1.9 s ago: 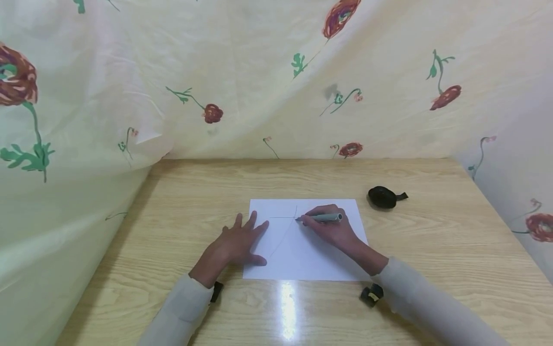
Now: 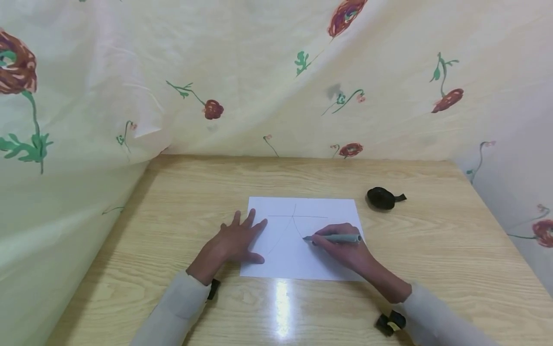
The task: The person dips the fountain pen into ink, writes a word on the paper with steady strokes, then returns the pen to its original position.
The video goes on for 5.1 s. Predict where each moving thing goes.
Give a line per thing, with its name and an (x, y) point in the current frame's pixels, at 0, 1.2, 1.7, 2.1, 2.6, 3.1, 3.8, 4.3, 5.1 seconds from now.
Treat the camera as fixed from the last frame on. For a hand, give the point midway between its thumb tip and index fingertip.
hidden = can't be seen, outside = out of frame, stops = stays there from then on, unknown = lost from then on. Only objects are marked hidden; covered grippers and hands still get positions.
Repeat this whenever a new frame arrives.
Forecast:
grey-green pen: (334, 238) (354, 260) (354, 259) (354, 259) (356, 256) (362, 253) (381, 240) (402, 221) (422, 209)
right hand: (322, 239) (337, 259) (337, 259) (338, 258) (340, 254) (346, 246) (371, 231) (396, 215) (427, 203)

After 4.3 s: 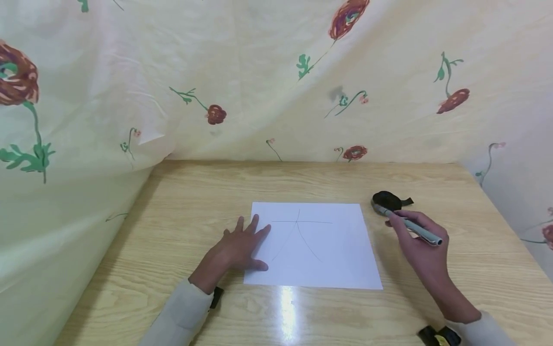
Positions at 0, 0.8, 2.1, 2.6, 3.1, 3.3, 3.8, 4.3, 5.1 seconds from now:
grey-green pen: (409, 224) (429, 212) (426, 209) (422, 203) (415, 214) (419, 210) (414, 211) (408, 213) (407, 213)
right hand: (402, 217) (434, 205) (439, 209) (444, 208) (438, 215) (439, 215) (432, 223) (427, 230) (425, 231)

